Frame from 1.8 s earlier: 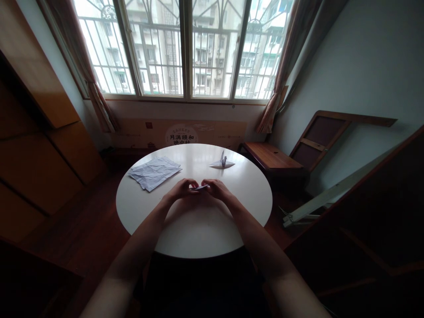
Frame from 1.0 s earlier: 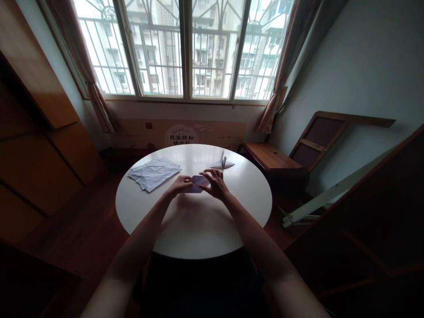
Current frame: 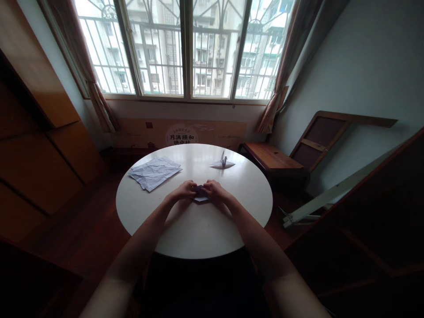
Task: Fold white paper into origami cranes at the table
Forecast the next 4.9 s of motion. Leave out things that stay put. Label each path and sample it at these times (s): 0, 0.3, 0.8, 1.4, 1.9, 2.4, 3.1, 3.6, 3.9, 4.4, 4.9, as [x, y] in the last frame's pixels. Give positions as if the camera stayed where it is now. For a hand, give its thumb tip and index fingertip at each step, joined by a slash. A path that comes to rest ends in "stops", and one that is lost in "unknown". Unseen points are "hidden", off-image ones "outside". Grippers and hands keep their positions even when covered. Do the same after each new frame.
partly folded white origami paper: [201, 193] [201, 194] [202, 191] [200, 186] [200, 185] [199, 186] [202, 185] [203, 185] [204, 185] [202, 189] [199, 187]
right hand: [201, 190]/[205, 193] [202, 191]/[205, 187] [205, 186]/[205, 182] [202, 192]/[201, 190] [202, 189]/[202, 190] [203, 188]/[204, 188] [205, 188]/[208, 188] [208, 188]/[211, 186] [209, 189]/[211, 185] [204, 187]/[201, 185] [204, 191]/[200, 191]

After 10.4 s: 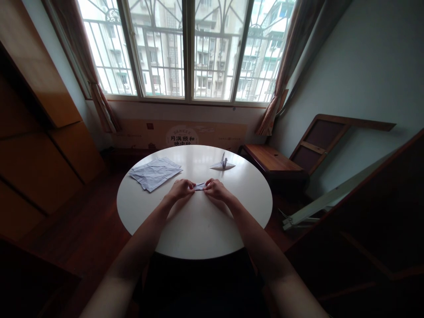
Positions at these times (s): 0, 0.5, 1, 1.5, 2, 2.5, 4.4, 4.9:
partly folded white origami paper: [199, 186] [200, 187] [199, 191] [199, 190] [199, 189] [195, 178] [201, 184] [202, 184]
left hand: [194, 190]/[194, 192] [193, 190]/[194, 190] [197, 194]/[199, 193] [198, 192]/[200, 191] [198, 191]/[200, 191] [194, 180]/[193, 180] [203, 182]/[203, 187] [202, 182]/[203, 187]
right hand: [205, 191]/[202, 192] [206, 189]/[205, 191] [201, 194]/[198, 192] [201, 194]/[199, 190] [204, 190]/[200, 190] [209, 176]/[208, 174] [203, 181]/[201, 189] [204, 179]/[203, 188]

